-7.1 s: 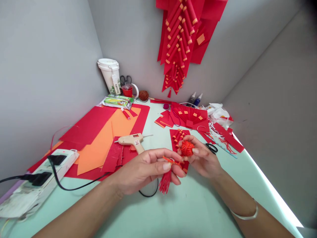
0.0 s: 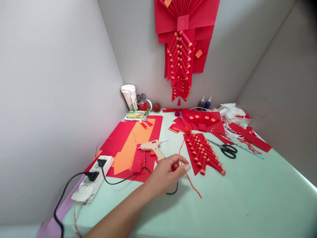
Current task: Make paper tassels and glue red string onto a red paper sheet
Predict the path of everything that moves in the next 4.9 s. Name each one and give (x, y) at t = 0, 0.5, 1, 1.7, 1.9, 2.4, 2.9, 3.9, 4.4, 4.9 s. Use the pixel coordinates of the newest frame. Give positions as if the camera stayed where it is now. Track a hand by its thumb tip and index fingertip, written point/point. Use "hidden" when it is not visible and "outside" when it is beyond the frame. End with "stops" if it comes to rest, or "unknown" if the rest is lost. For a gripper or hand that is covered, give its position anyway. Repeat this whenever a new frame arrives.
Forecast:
red paper tassel: (175, 167) (171, 157) (170, 162) (179, 155) (181, 157) (186, 160) (188, 162) stops
left hand: (190, 167)/(189, 168) (174, 147)/(182, 148) (182, 151)/(180, 149) (185, 156)/(182, 156) (186, 158)/(182, 159) (192, 162)/(188, 163) (193, 163)/(190, 164) stops

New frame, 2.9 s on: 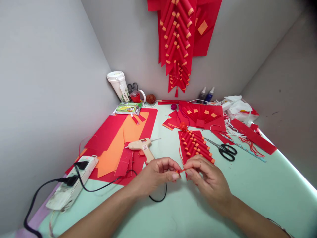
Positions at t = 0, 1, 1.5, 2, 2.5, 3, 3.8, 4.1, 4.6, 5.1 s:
left hand: (183, 177)/(180, 174) (183, 176)/(182, 175) (183, 174)/(181, 174) (182, 173)/(182, 175) (181, 173)/(182, 173) (181, 172)/(183, 173) (180, 171)/(184, 175) (180, 171)/(183, 177) (180, 171)/(182, 178) (178, 169)/(181, 176)
right hand: (187, 170)/(185, 173) (187, 175)/(179, 172) (188, 176)/(185, 166) (189, 171)/(184, 172) (188, 174)/(185, 174) (187, 176)/(180, 171) (190, 173)/(183, 174) (189, 175)/(182, 173) (189, 176)/(182, 175) (188, 175)/(183, 170)

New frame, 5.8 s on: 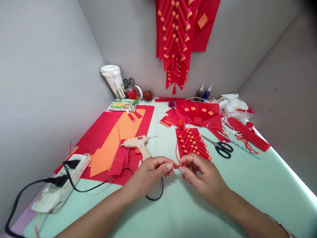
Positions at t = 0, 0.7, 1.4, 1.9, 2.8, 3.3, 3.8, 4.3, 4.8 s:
red paper tassel: (174, 167) (175, 167) (174, 167) (170, 165) (156, 176) (153, 186) (155, 186) (148, 182) (138, 179)
beige hot glue gun: (137, 143) (137, 143) (137, 143) (137, 143) (137, 143) (141, 139) (141, 137) (147, 140) (151, 139)
glue-stained red paper scrap: (118, 161) (118, 161) (118, 161) (118, 161) (118, 161) (120, 153) (120, 154) (125, 161) (127, 157)
left hand: (173, 164)/(176, 171) (175, 167)/(178, 173) (176, 167)/(177, 170) (174, 163)/(174, 167) (155, 175)/(159, 177) (153, 185)/(156, 188) (155, 185)/(158, 187) (148, 183)/(152, 184) (139, 176)/(144, 178)
right hand: (181, 168)/(180, 166) (185, 168)/(178, 169) (184, 170)/(176, 168) (197, 165)/(190, 167) (149, 146)/(154, 151) (143, 154)/(146, 155) (139, 154)/(144, 148) (147, 150)/(152, 149) (149, 147)/(154, 149)

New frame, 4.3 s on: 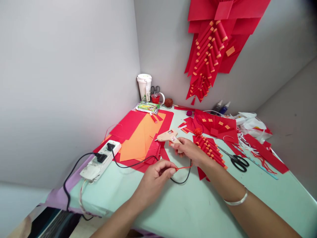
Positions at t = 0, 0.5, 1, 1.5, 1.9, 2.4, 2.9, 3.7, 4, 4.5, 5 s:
red paper tassel: (175, 169) (164, 166) (161, 169) (163, 172) (171, 176) (175, 183) (173, 184) (174, 174) (169, 163) (171, 165) (181, 147)
beige hot glue gun: (170, 138) (173, 137) (174, 136) (188, 124) (187, 123) (200, 114) (229, 185) (218, 200) (216, 202) (216, 199) (216, 199)
glue-stained red paper scrap: (154, 150) (156, 147) (157, 147) (165, 164) stops
left hand: (176, 169)/(177, 172) (166, 164)/(169, 167) (164, 162)/(166, 169) (166, 166)/(168, 167) (182, 175)/(182, 170) (175, 182)/(176, 176) (183, 188)/(185, 185) (179, 177)/(178, 181) (175, 162)/(172, 167) (174, 160)/(172, 164) (183, 146)/(180, 145)
right hand: (172, 145)/(175, 146) (174, 143)/(176, 146) (176, 142)/(176, 145) (185, 137)/(186, 133) (184, 137)/(185, 136) (199, 129)/(193, 134) (219, 192)/(213, 192) (215, 214)/(218, 228) (222, 218)/outside (176, 171)/(170, 152) (200, 145)/(192, 146)

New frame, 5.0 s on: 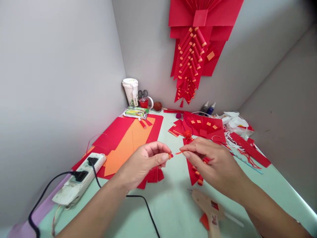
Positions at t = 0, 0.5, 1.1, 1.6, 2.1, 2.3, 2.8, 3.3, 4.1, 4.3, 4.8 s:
left hand: (171, 156)/(168, 155) (173, 157)/(170, 157) (172, 160)/(168, 160) (173, 161)/(169, 160) (172, 161)/(169, 159) (172, 161)/(169, 159) (173, 161)/(172, 159) (173, 160)/(173, 160) (172, 156)/(172, 158) stops
right hand: (188, 153)/(180, 154) (189, 153)/(182, 157) (185, 158)/(178, 161) (184, 159)/(177, 161) (182, 160)/(174, 163) (181, 161)/(171, 158) (184, 160)/(178, 163) (180, 161)/(173, 162) (179, 162)/(174, 149) (177, 160)/(176, 154) (179, 157)/(176, 160)

